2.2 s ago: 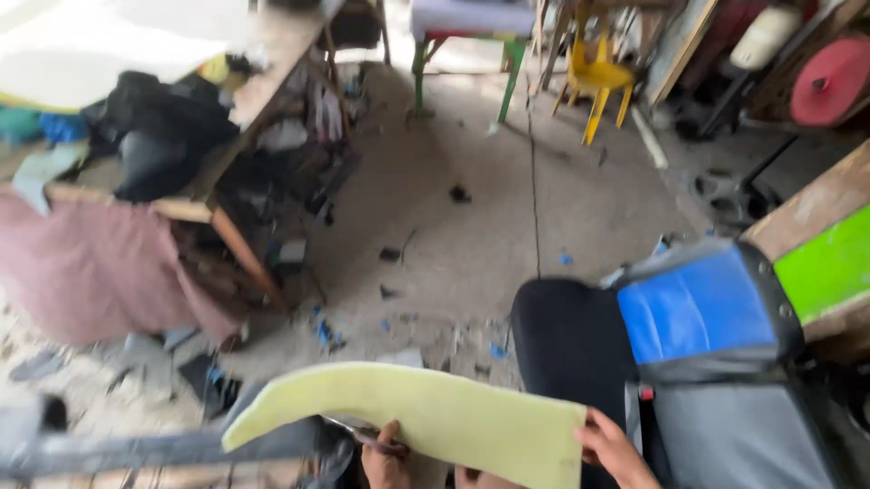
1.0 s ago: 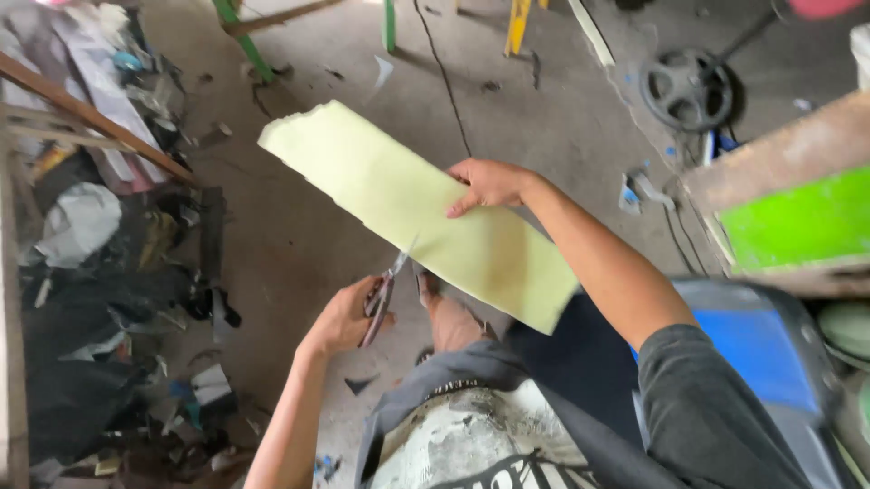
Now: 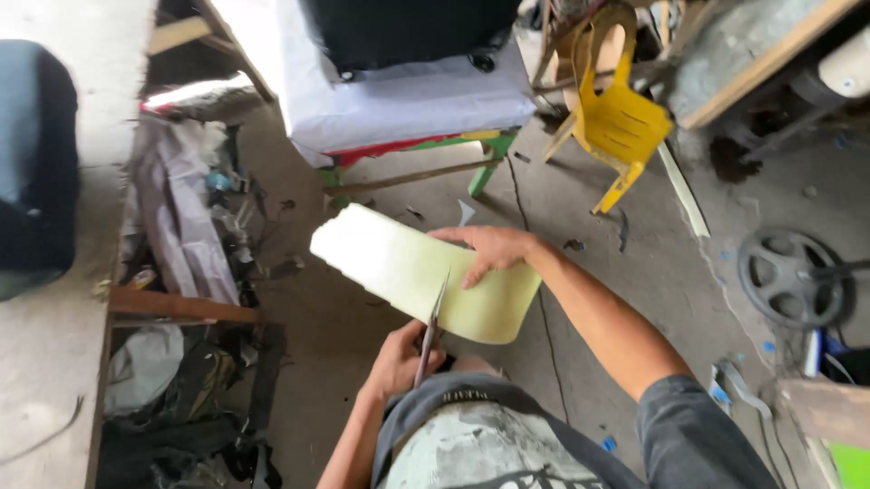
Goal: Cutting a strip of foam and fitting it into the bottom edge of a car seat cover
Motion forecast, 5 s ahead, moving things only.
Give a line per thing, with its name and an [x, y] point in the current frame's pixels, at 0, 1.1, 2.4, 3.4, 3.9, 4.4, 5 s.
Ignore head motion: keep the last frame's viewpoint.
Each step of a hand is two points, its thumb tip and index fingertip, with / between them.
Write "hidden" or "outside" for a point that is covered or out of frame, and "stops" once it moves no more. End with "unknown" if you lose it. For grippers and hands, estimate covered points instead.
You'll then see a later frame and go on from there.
pale yellow foam strip: [469, 292] [490, 117] [449, 106] [439, 118] [436, 110] [437, 109] [438, 117]
scissors with maroon and grey handles: [432, 330] [363, 124] [348, 114] stops
black car seat cover: [408, 30] [408, 30] [408, 30] [408, 30] [408, 30] [408, 30] [416, 1]
left hand: [440, 357]/[435, 351] [363, 137]/[355, 131] [394, 142]/[397, 123] [409, 148]/[402, 130] [397, 120]/[404, 113] [413, 131]/[413, 112] [398, 132]/[406, 125]
right hand: [465, 292]/[431, 238] [495, 108]/[493, 106] [500, 104]/[510, 85] [461, 130]/[462, 113] [449, 110]/[438, 109] [441, 126]/[437, 110] [442, 70]/[440, 70]

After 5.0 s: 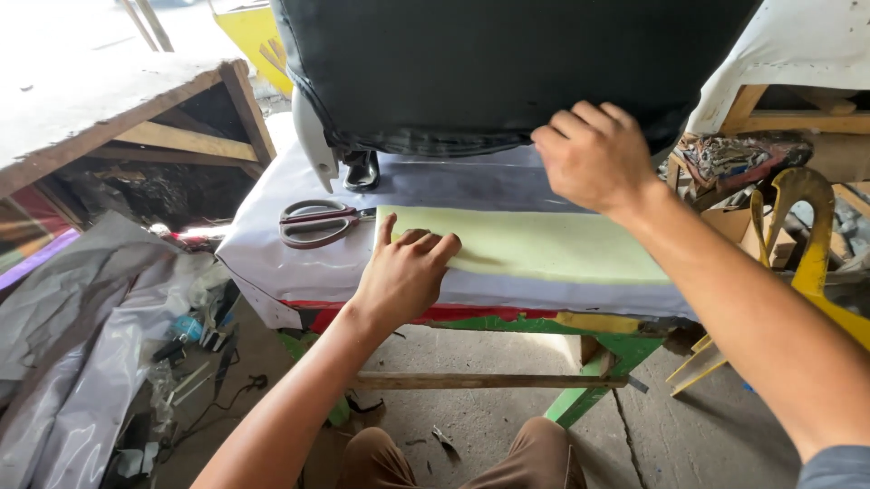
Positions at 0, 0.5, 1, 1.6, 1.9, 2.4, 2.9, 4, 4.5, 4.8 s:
pale yellow foam strip: [523, 243] [506, 241] [510, 232] [522, 229] [514, 228] [515, 226] [509, 231] [510, 224] [491, 234] [514, 214]
black car seat cover: [503, 71] [495, 74] [496, 74] [496, 75] [516, 69] [512, 80] [505, 84] [477, 129] [496, 113] [496, 113]
left hand: [427, 263]/[447, 250] [448, 265]/[455, 247] [449, 258]/[460, 243] [452, 254]/[466, 236] [453, 254]/[466, 234] [453, 251]/[463, 235] [448, 257]/[467, 235] [452, 258]/[466, 230] [438, 264]/[445, 237] [435, 216]/[425, 188]

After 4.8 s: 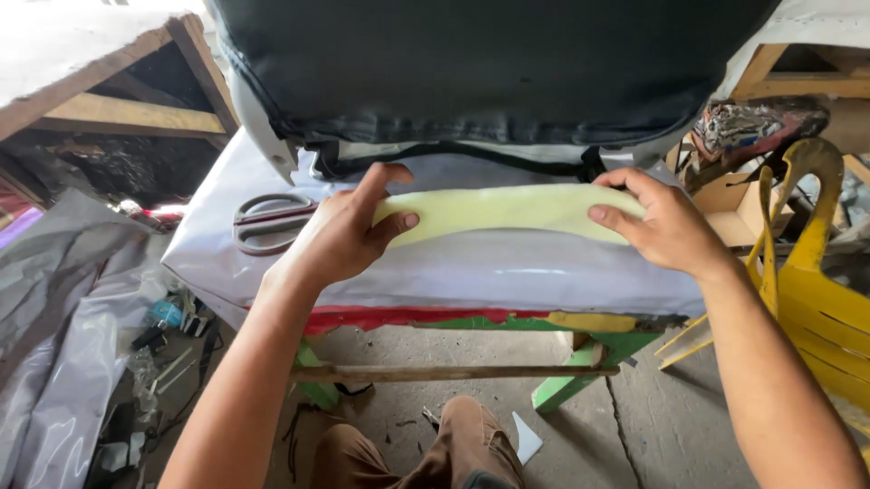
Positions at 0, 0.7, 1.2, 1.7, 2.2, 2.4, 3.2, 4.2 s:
pale yellow foam strip: [506, 211] [540, 250] [530, 247] [537, 307] [523, 364] [516, 377] [516, 390] [512, 422]
scissors with maroon and grey handles: [292, 220] [292, 220] [282, 240] [392, 439] [401, 482] [404, 487] [407, 488] outside
left hand: [414, 218]/[402, 183] [345, 233]/[341, 204] [286, 289]/[255, 258] [411, 468]/[400, 429] outside outside outside outside/[397, 487]
right hand: [593, 211]/[593, 191] [450, 321]/[430, 233] [434, 300]/[423, 237] [458, 335]/[429, 316] [461, 402]/[431, 387] [461, 429]/[434, 414] [468, 439]/[440, 436] [449, 444]/[435, 421]

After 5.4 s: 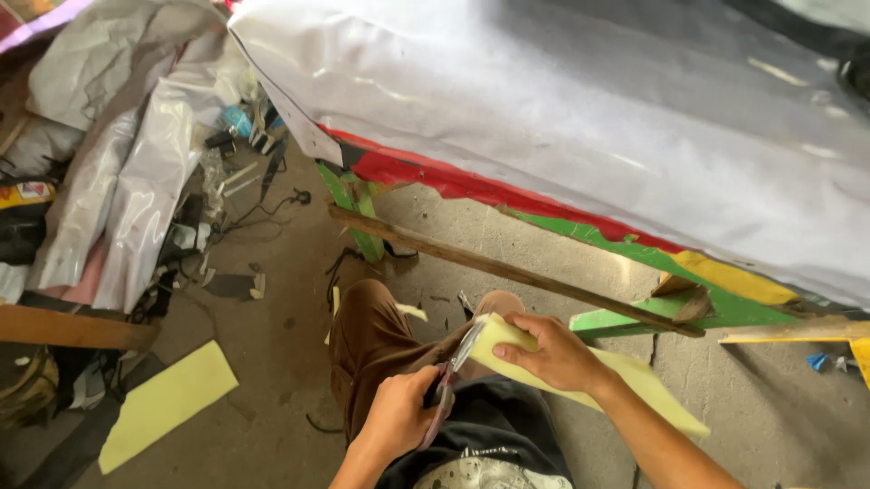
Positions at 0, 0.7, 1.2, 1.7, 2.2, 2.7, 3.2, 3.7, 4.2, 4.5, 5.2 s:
pale yellow foam strip: [587, 374] [571, 408] [544, 386] [470, 407] [472, 404] [465, 402] [461, 399] [461, 392] [467, 391] [490, 380] outside
scissors with maroon and grey handles: [447, 378] [449, 7] [464, 38] stops
left hand: [446, 403]/[444, 382] [436, 44]/[422, 6] [455, 411]/[474, 371] [390, 447]/[401, 423] [418, 419]/[427, 421] [431, 422]/[425, 411] [426, 417]/[421, 412] [418, 378]/[414, 374] [435, 394]/[424, 381] [442, 384]/[441, 371] [583, 41]/[614, 9]
right hand: [493, 353]/[491, 341] [505, 414]/[500, 342] [455, 393]/[469, 370] [515, 448]/[501, 432] [522, 424]/[495, 419] [512, 430]/[495, 412] [507, 416]/[501, 401] [496, 367]/[494, 363] [498, 395]/[506, 384] [522, 395]/[536, 392] [731, 155]/[861, 68]

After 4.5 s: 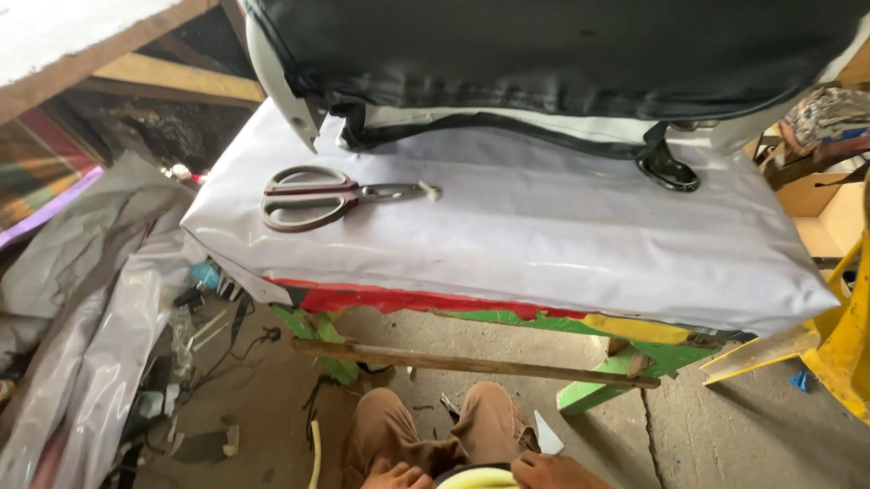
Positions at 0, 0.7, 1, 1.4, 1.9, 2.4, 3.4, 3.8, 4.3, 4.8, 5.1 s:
pale yellow foam strip: [476, 480] [544, 139] [542, 173] [528, 212] [513, 204] [518, 189] [510, 136] [520, 141] [515, 142] [516, 126] [516, 124]
black car seat cover: [530, 54] [530, 54] [530, 54] [530, 54] [530, 54] [530, 54] [538, 22] [533, 34] [534, 88] [540, 74] [542, 73]
left hand: outside/[426, 482] [433, 186]/[441, 167] [450, 208]/[470, 186] [444, 231]/[470, 224] [453, 191]/[459, 196] [487, 215]/[474, 183] [444, 127]/[464, 135] [464, 137]/[488, 132] [455, 146]/[477, 129] [431, 138]/[442, 105] [452, 133]/[469, 111]
right hand: [511, 487]/[524, 480] [557, 240]/[587, 181] [574, 211]/[582, 191] [578, 228]/[572, 220] [565, 199]/[569, 198] [554, 188]/[561, 168] [541, 139]/[551, 128] [538, 122]/[538, 133] [538, 121]/[542, 123] [537, 114]/[542, 111] [539, 105]/[545, 107]

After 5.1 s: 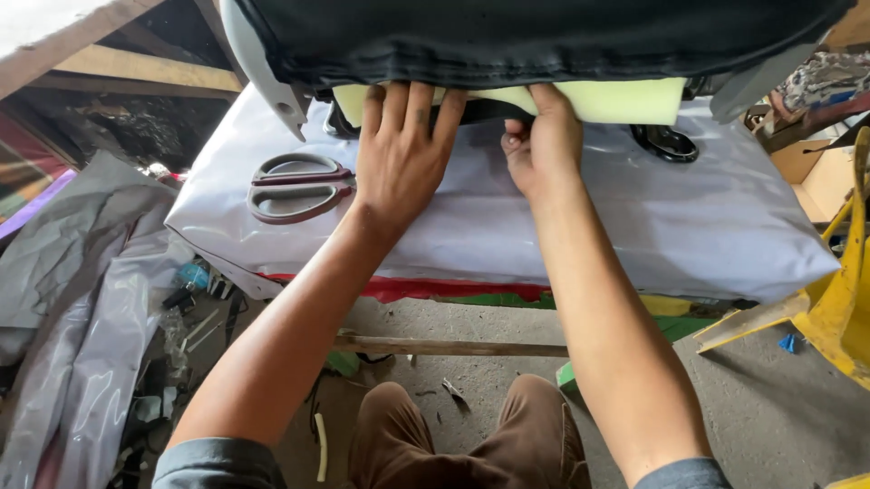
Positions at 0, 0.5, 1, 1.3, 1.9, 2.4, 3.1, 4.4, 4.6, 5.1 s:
pale yellow foam strip: [506, 96] [517, 106] [520, 111] [520, 110] [519, 104] [527, 101] [523, 109] [474, 108] [476, 107] [461, 102]
black car seat cover: [530, 41] [497, 81] [498, 78] [504, 62] [538, 22] [525, 37] [456, 41] [472, 16] [467, 32] [454, 35]
left hand: [440, 108]/[457, 83] [410, 109]/[440, 91] [404, 109]/[427, 80] [389, 100]/[404, 70] [402, 102]/[412, 87] [402, 104]/[421, 60] [500, 112]/[526, 90] [597, 109]/[613, 94] [594, 108]/[610, 97] [551, 107]/[572, 73]
right hand: [529, 76]/[534, 77] [541, 86]/[548, 92] [540, 93]/[550, 98] [540, 100]/[535, 107] [530, 83]/[521, 112] [583, 86]/[563, 81] [614, 84]/[608, 94] [650, 100]/[635, 101] [640, 84]/[641, 94] [646, 86]/[641, 94]

